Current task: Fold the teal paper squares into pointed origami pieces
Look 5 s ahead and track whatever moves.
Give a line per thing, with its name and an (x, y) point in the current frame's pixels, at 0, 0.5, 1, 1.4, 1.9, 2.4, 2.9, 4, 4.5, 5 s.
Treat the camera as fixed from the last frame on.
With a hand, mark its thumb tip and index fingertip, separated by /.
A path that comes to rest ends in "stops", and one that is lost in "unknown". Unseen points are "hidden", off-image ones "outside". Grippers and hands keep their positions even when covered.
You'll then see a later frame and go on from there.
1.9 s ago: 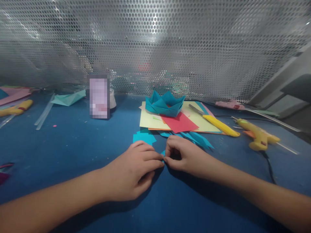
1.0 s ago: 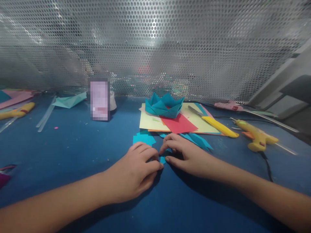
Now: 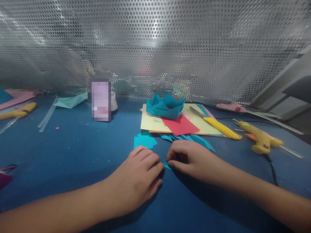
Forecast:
left hand: (161, 177)/(164, 172) (161, 179)/(167, 171) (160, 177)/(162, 176) (160, 177)/(163, 175) (161, 178)/(163, 176) (161, 179)/(164, 173) (158, 177)/(161, 172) (160, 178)/(163, 174) (158, 176)/(164, 172) (154, 181)/(162, 180)
right hand: (171, 162)/(170, 163) (172, 163)/(170, 165) (173, 163)/(172, 169) (171, 162)/(167, 168) (171, 167)/(175, 173) (171, 168)/(173, 172) (172, 169)/(174, 172) (179, 171)/(186, 177) (172, 168)/(173, 172) (171, 164)/(171, 167)

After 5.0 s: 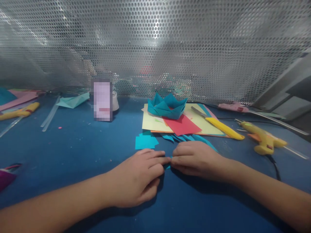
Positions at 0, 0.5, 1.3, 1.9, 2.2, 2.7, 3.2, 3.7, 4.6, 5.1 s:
left hand: (157, 180)/(164, 180) (156, 173)/(170, 172) (154, 176)/(170, 169) (156, 176)/(171, 169) (156, 175)/(170, 170) (157, 176)/(167, 172) (160, 179)/(171, 175) (162, 179)/(174, 178) (157, 174)/(173, 173) (157, 173)/(171, 174)
right hand: (174, 164)/(173, 167) (174, 166)/(173, 168) (175, 165)/(171, 167) (174, 166)/(173, 169) (174, 161)/(170, 165) (167, 157)/(165, 161) (171, 157)/(167, 158) (172, 155)/(169, 156) (176, 165)/(174, 166) (174, 163)/(172, 167)

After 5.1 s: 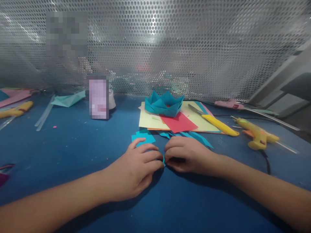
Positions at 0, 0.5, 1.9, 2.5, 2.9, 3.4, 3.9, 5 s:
small folded teal origami piece: (164, 161) (163, 160) (160, 166) (160, 166) (161, 165) (162, 161) (162, 161) (165, 152)
left hand: (152, 169)/(166, 170) (162, 172)/(163, 168) (155, 164)/(156, 164) (155, 165)/(157, 164) (156, 164)/(156, 164) (156, 162)/(156, 167) (160, 163)/(156, 165) (165, 153)/(156, 159)
right hand: (168, 159)/(167, 163) (169, 160)/(167, 164) (165, 164)/(163, 165) (167, 166)/(164, 168) (169, 167)/(166, 162) (165, 166)/(170, 156) (165, 163)/(173, 158) (164, 157)/(167, 146)

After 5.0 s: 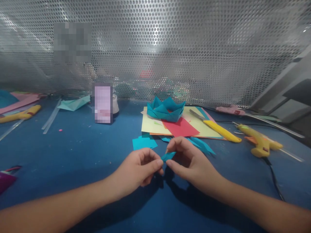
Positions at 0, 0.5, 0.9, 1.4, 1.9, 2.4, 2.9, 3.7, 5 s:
small folded teal origami piece: (168, 157) (167, 161) (165, 163) (164, 169) (166, 160) (168, 141) (165, 141) stops
teal paper square: (143, 144) (143, 144) (143, 144) (143, 144) (143, 144) (150, 146) (149, 149) (150, 155) (162, 158)
left hand: (168, 159)/(159, 164) (165, 165)/(157, 167) (164, 166)/(161, 170) (163, 169)/(160, 177) (157, 161)/(163, 165) (152, 160)/(153, 152) (150, 159)/(155, 151) (149, 156)/(152, 145) (164, 167)/(162, 163)
right hand: (167, 162)/(170, 152) (164, 165)/(168, 155) (167, 160)/(169, 167) (164, 169)/(166, 173) (167, 160)/(167, 162) (175, 141)/(170, 139) (171, 145)/(168, 142) (162, 170)/(154, 163) (162, 165)/(169, 162)

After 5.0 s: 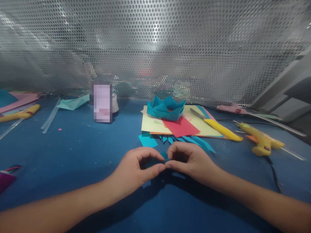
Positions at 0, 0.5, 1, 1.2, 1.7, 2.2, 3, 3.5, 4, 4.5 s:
teal paper square: (163, 157) (161, 163) (162, 161) (162, 161) (163, 162) (163, 161) (162, 163) (162, 164) (161, 158) (160, 155)
left hand: (165, 166)/(163, 162) (164, 159)/(153, 151) (164, 160)/(157, 157) (164, 162)/(158, 158) (162, 164)/(158, 158) (163, 165)/(158, 159) (159, 163)/(157, 161) (157, 163)/(166, 162) (158, 158)/(163, 154) (158, 156)/(161, 151)
right hand: (163, 165)/(170, 161) (159, 171)/(168, 170) (158, 168)/(170, 166) (158, 167)/(170, 165) (159, 166)/(171, 166) (158, 167)/(171, 166) (161, 159)/(170, 161) (162, 155)/(170, 161) (161, 159)/(168, 166) (159, 164)/(168, 173)

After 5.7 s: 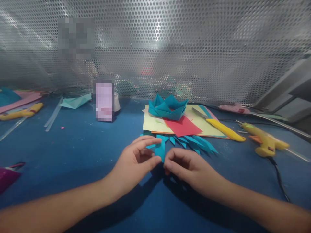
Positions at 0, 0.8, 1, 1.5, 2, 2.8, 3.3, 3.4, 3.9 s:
teal paper square: (160, 150) (164, 161) (163, 161) (164, 163) (164, 166) (167, 173) stops
left hand: (161, 158)/(163, 143) (163, 151)/(165, 137) (161, 149)/(165, 141) (163, 152)/(165, 144) (166, 161)/(166, 148) (155, 167)/(161, 171) (153, 173)/(163, 174) (155, 173)/(163, 174) (159, 172)/(164, 172)
right hand: (162, 161)/(168, 169) (165, 167)/(169, 178) (165, 166)/(166, 176) (165, 167)/(168, 176) (166, 164)/(172, 159) (168, 164)/(160, 154) (167, 158)/(160, 151) (167, 158)/(160, 151) (167, 159)/(161, 154)

